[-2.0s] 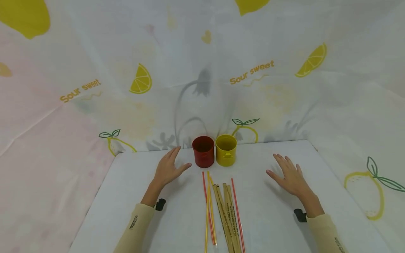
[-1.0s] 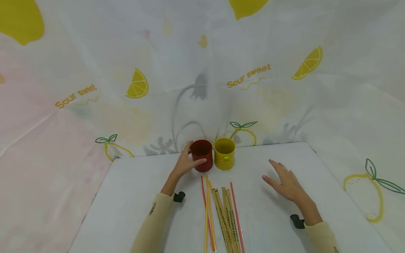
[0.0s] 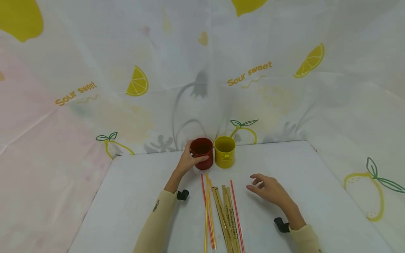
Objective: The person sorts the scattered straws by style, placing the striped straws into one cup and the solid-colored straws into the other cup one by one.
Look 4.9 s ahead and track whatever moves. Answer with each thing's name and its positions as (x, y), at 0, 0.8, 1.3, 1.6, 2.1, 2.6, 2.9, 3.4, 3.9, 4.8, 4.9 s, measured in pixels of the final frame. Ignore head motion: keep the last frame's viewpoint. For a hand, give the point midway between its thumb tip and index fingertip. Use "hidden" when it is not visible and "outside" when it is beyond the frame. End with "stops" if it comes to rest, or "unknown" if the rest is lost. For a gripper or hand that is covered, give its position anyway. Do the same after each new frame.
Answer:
red plastic straw: (237, 216) (237, 216) (238, 215) (238, 216) (239, 209) (237, 177) (237, 155) (235, 136) (229, 131) (214, 145) (212, 148)
right hand: (245, 183) (234, 198) (232, 204) (233, 204) (234, 193) (237, 166) (237, 150) (236, 134) (229, 129) (215, 145) (213, 147)

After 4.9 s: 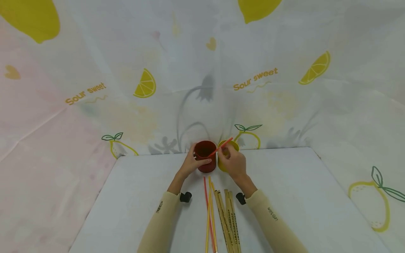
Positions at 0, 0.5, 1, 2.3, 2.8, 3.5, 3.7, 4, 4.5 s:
right hand: (218, 150) (214, 154) (215, 156) (208, 191) (207, 205) (207, 210) (208, 211) (210, 209) (213, 199)

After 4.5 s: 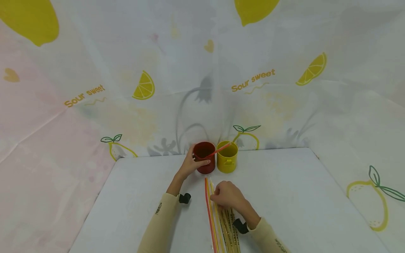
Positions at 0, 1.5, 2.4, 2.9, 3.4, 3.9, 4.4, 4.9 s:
yellow plastic straw: (215, 214) (225, 155) (226, 145) (221, 147) (217, 151) stops
right hand: (212, 200) (224, 152) (227, 145) (220, 147) (216, 152) (215, 158) (212, 167) (208, 180)

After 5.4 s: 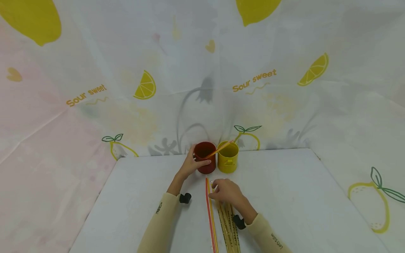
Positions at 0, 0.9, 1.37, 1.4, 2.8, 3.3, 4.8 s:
yellow plastic straw: (211, 215) (212, 215) (211, 215) (211, 215) (218, 203) (221, 183) (231, 143)
right hand: (207, 194) (207, 209) (207, 210) (207, 210) (213, 198) (217, 180) (223, 146)

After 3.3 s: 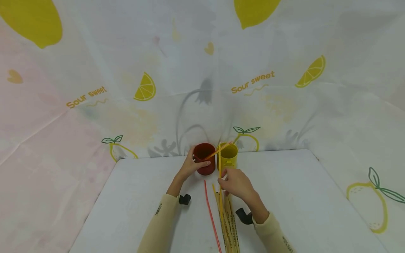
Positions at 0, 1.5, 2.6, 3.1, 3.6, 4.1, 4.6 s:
yellow plastic straw: (220, 184) (230, 144) (218, 153) stops
right hand: (216, 181) (223, 146) (217, 152) (217, 156) (216, 162) (213, 175) (212, 186)

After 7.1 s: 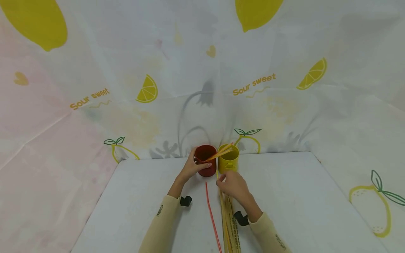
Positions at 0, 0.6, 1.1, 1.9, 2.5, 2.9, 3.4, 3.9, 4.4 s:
yellow plastic straw: (223, 209) (223, 198) (223, 188) (225, 158) (225, 152) (222, 151) stops
right hand: (216, 184) (217, 174) (220, 165) (228, 154) (228, 152) (223, 151) (219, 154) (220, 156) (220, 159)

